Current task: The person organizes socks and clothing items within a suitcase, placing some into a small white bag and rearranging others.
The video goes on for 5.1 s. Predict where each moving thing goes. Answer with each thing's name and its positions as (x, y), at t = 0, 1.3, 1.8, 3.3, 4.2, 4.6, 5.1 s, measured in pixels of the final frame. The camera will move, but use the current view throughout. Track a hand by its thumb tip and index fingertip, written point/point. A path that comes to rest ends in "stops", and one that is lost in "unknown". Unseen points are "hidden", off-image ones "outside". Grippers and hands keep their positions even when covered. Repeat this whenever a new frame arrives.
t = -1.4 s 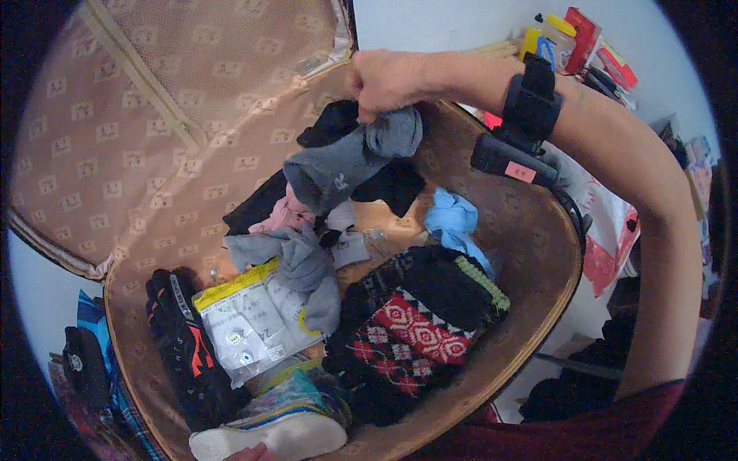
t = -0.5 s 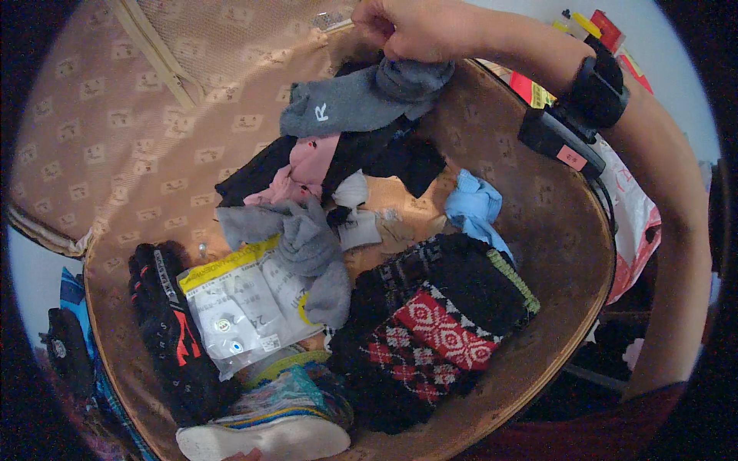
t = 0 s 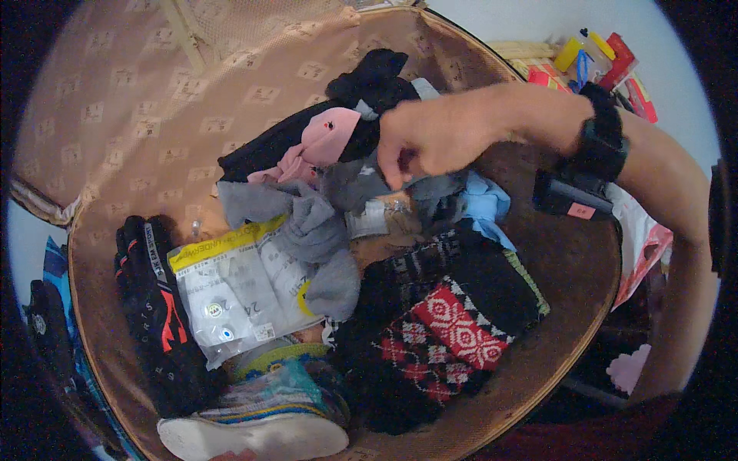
black sock: hidden (392, 137) (384, 115) (376, 114) (245, 346) (196, 348) (223, 347)
black sock: hidden (396, 146) (380, 150) (373, 176) (294, 346) (244, 367) (260, 381)
left hand: outside outside outside outside (276, 404)/(197, 290) (267, 375)/(241, 301) (265, 341)/(273, 314)
right hand: (415, 174)/(407, 178) (415, 171)/(389, 141) (428, 85)/(370, 81) (395, 56)/(352, 50) (350, 251)/(219, 149) (283, 293)/(244, 243) (313, 333)/(219, 304)

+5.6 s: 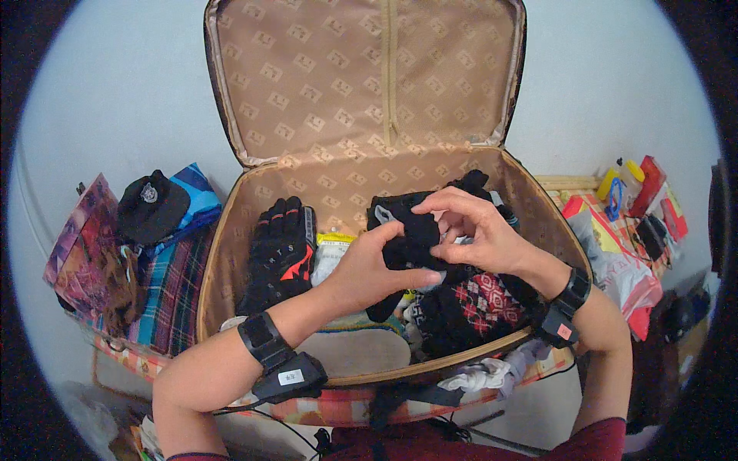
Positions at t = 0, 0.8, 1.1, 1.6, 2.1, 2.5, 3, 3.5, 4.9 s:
black sock: (415, 236) (430, 207) (421, 185) (433, 191) (441, 212) (438, 178) (449, 182) (412, 214) (412, 239)
black sock: (395, 277) (404, 237) (362, 247) (365, 268) (360, 278) (359, 275) (369, 277) (366, 281) (374, 294)
left hand: (431, 276)/(426, 244) (407, 255)/(398, 237) (383, 213)/(370, 199) (377, 204)/(385, 206) (374, 203)/(377, 211) (382, 231)/(380, 193) (389, 229)/(395, 204) (381, 206)/(393, 209) (405, 235)/(396, 237)
right hand: (441, 248)/(426, 214) (447, 178)/(435, 196) (464, 164)/(456, 153) (481, 155)/(482, 147) (473, 171)/(472, 159) (498, 139)/(493, 133) (513, 129)/(509, 126) (470, 169)/(482, 153) (422, 226)/(425, 231)

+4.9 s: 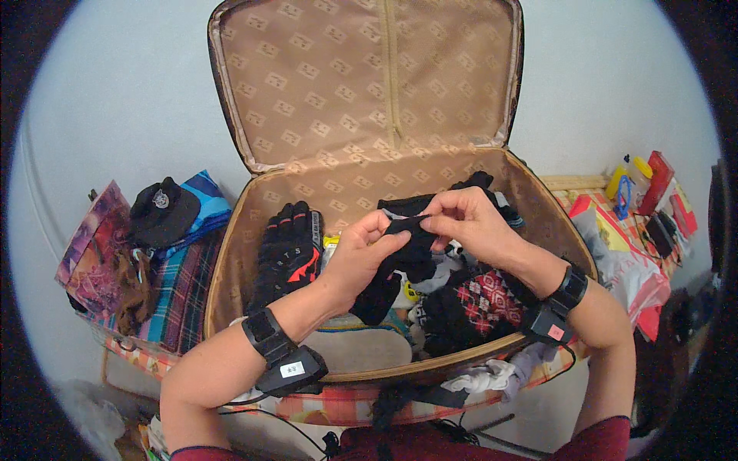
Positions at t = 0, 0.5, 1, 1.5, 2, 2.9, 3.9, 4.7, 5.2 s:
black sock: (413, 240) (427, 224) (440, 231) (455, 325) (448, 401) (307, 456) (348, 440) (370, 412) (456, 412)
black sock: (376, 294) (374, 291) (380, 304) (377, 364) outside outside outside (341, 460) (378, 455)
left hand: (406, 236)/(397, 239) (414, 239)/(419, 230) (414, 253)/(445, 228) (435, 323)/(444, 309) outside/(428, 453) outside/(290, 456) (337, 459)/(360, 439) (339, 424)/(343, 410) (381, 413)/(389, 410)
right hand: (422, 227)/(426, 232) (445, 187)/(442, 196) (457, 221)/(463, 219) (502, 323)/(513, 302) (484, 432)/(523, 398) (307, 453)/(319, 445) (348, 419)/(342, 415) (426, 394)/(422, 388) (541, 373)/(530, 371)

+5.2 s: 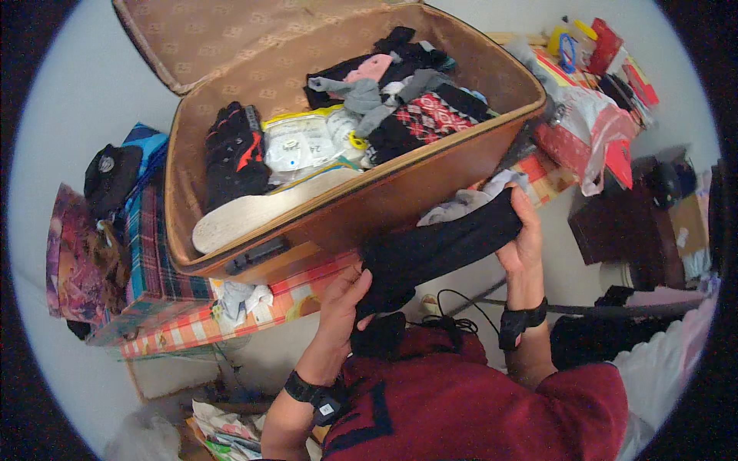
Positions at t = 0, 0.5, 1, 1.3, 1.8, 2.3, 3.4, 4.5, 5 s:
black sock: (441, 248) (488, 247) (526, 253) (528, 262) (534, 274) (531, 271) (535, 271) (538, 292) (517, 294)
black sock: (381, 323) (416, 311) (442, 312) (446, 311) (446, 316) (439, 321) (453, 309) (459, 310) (459, 320)
left hand: (365, 271)/(373, 268) (408, 255)/(408, 252) (453, 272)/(469, 256) (460, 267)/(465, 259) (463, 271)/(466, 265) (470, 273)/(476, 282) (483, 268)/(484, 277) (485, 299)/(486, 284) (479, 302)/(490, 298)
right hand: (516, 189)/(504, 190) (567, 214)/(560, 209) (583, 258)/(582, 219) (577, 263)/(579, 242) (595, 256)/(588, 249) (582, 246)/(574, 243) (592, 257)/(584, 249) (591, 263)/(578, 260) (560, 256)/(536, 258)

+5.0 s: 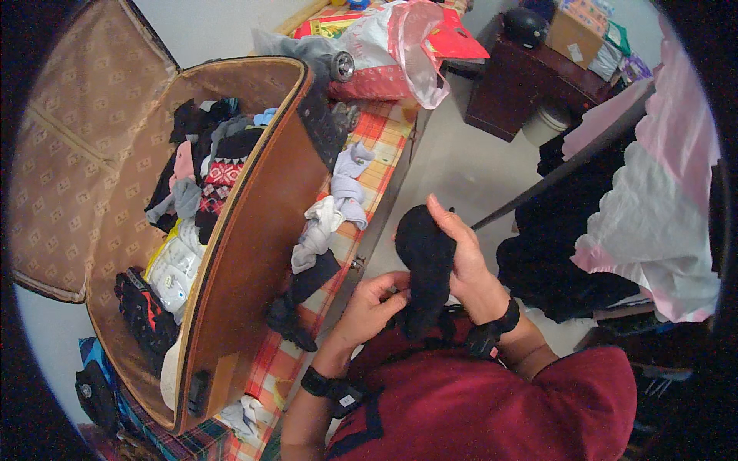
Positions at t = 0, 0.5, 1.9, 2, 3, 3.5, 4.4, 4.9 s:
black sock: (427, 259) (424, 229) (453, 231) (467, 231) (464, 254) (464, 249) (468, 246) (458, 251)
black sock: (398, 317) (373, 314) (377, 303) (377, 301) (425, 256) (423, 265) (421, 257) (416, 239)
left hand: (403, 289)/(411, 276) (358, 275)/(360, 265) (379, 277)/(358, 239) (376, 275)/(357, 238) (389, 290)/(383, 278) (389, 298)/(366, 251) (383, 299)/(387, 257) (350, 255)/(353, 245)
right hand: (437, 197)/(414, 219) (493, 162)/(482, 164) (505, 158)/(489, 168) (510, 157)/(496, 171) (466, 196)/(470, 195) (466, 202)/(468, 195) (468, 201)/(464, 182) (480, 184)/(481, 175)

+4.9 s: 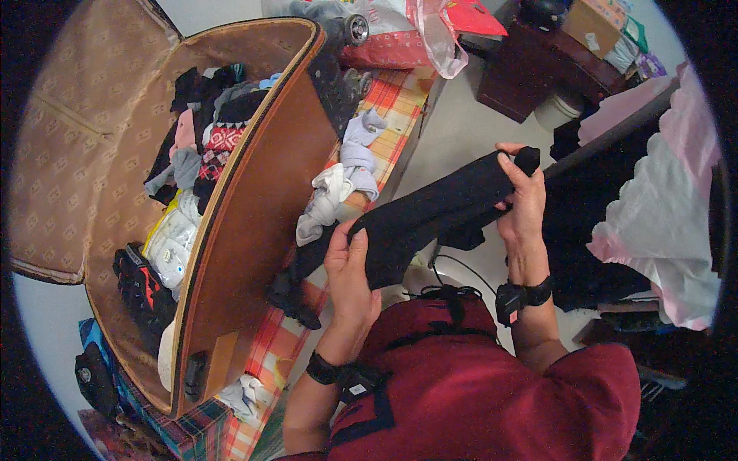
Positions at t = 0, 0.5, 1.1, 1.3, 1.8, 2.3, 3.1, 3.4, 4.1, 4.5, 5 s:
black sock: (473, 228) (469, 236) (461, 221) (471, 217) (500, 224) (470, 230) (450, 214) (437, 212) (429, 227) (432, 208) (465, 196)
black sock: (429, 213) (435, 224) (426, 205) (419, 206) (405, 227) (415, 235) (424, 254) (420, 232) (420, 227) (427, 214) (438, 201)
left hand: (358, 228)/(361, 217) (369, 231)/(376, 213) (414, 244)/(401, 223) (386, 231)/(390, 229) (386, 257)/(396, 223) (408, 275)/(426, 226) (405, 244)/(415, 229) (396, 257)/(401, 226) (384, 277)/(392, 242) (381, 264)/(373, 218) (419, 268)/(413, 239)
right hand: (498, 158)/(499, 149) (498, 148)/(495, 139) (483, 148)/(468, 143) (511, 136)/(463, 135) (542, 129)/(516, 143) (507, 125)/(489, 141) (485, 143)/(481, 158) (476, 164)/(471, 166) (455, 165)/(435, 161) (464, 148)/(470, 139) (479, 130)/(457, 128)

